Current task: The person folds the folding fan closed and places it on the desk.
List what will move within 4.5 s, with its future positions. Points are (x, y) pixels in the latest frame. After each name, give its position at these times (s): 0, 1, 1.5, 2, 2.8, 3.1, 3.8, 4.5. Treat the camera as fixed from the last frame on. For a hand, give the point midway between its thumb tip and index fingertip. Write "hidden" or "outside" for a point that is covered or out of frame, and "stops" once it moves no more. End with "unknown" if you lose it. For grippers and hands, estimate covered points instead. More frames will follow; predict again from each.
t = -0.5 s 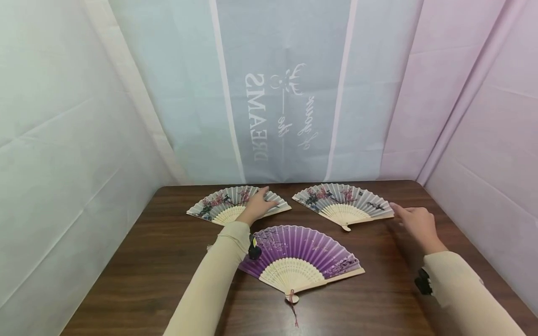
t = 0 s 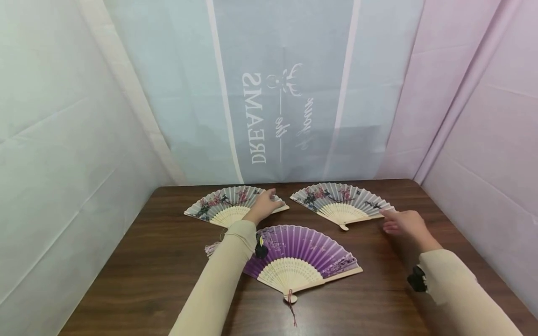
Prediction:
gray floral folding fan: (342, 203) (342, 203) (342, 203) (342, 203) (344, 203) (339, 200) (319, 197) (307, 198)
left hand: (283, 196) (293, 196) (296, 196) (297, 197) (296, 192) (287, 192) (262, 191) (251, 201)
right hand: (391, 217) (368, 219) (365, 219) (362, 220) (362, 219) (358, 217) (339, 217) (325, 220)

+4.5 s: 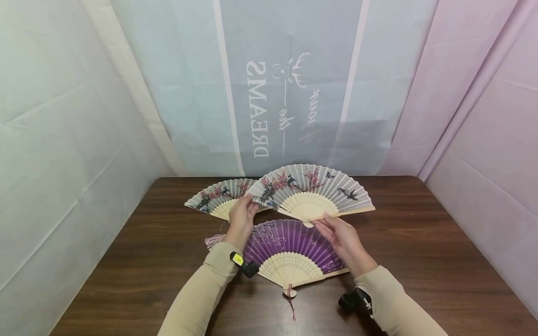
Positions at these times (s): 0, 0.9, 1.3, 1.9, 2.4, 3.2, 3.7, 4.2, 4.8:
gray floral folding fan: (309, 193) (301, 197) (301, 198) (299, 199) (299, 200) (299, 199) (298, 200) (298, 202) (297, 205)
right hand: (328, 216) (321, 221) (321, 222) (319, 224) (318, 225) (318, 223) (316, 223) (315, 224) (312, 226)

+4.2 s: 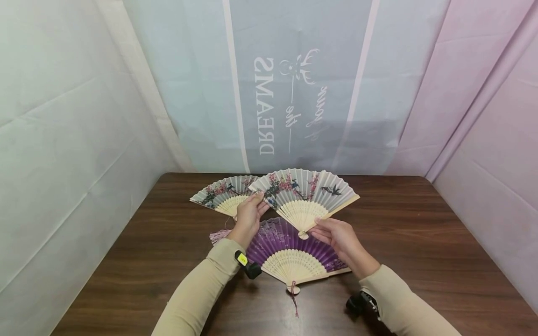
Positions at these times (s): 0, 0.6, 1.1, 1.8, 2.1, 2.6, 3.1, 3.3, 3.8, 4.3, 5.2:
left hand: (264, 194) (265, 194) (265, 195) (269, 195) (269, 195) (271, 194) (273, 193) stops
right hand: (321, 222) (318, 224) (317, 227) (315, 227) (314, 228) (314, 230) (314, 230) (314, 230) (313, 230) (312, 229) (311, 234)

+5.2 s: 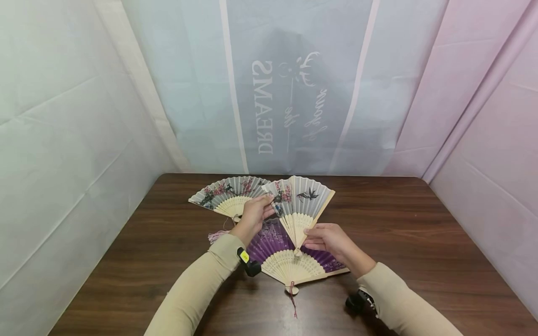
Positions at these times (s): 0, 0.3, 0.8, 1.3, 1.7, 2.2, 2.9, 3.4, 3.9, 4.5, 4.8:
left hand: (274, 197) (275, 198) (276, 197) (278, 198) (278, 198) (279, 197) (281, 197) (283, 197) (284, 198) (288, 200) (290, 201)

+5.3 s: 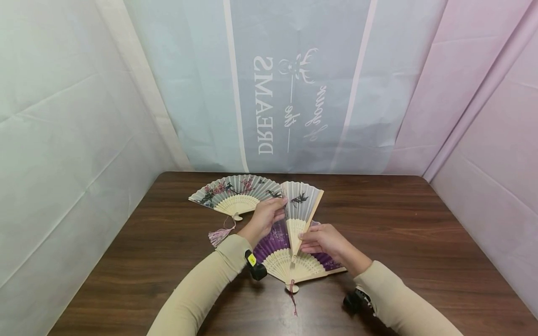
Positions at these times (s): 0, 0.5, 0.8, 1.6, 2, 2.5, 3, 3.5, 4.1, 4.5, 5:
left hand: (291, 201) (293, 202) (294, 204) (299, 212) (300, 213) (301, 216) stops

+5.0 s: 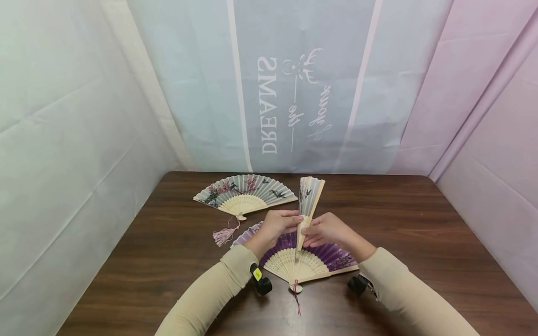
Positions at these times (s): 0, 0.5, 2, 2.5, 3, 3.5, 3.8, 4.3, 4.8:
gray floral folding fan: (306, 214) (305, 214) (331, 199) (343, 201) (343, 201) (342, 198) (344, 199) stops
left hand: (307, 217) (308, 216) (331, 217) (345, 216) (346, 215) (344, 212) (347, 214) (348, 220) (344, 216)
right hand: (306, 236) (307, 235) (337, 213) (350, 212) (351, 215) (350, 212) (353, 213) (350, 218) (356, 217)

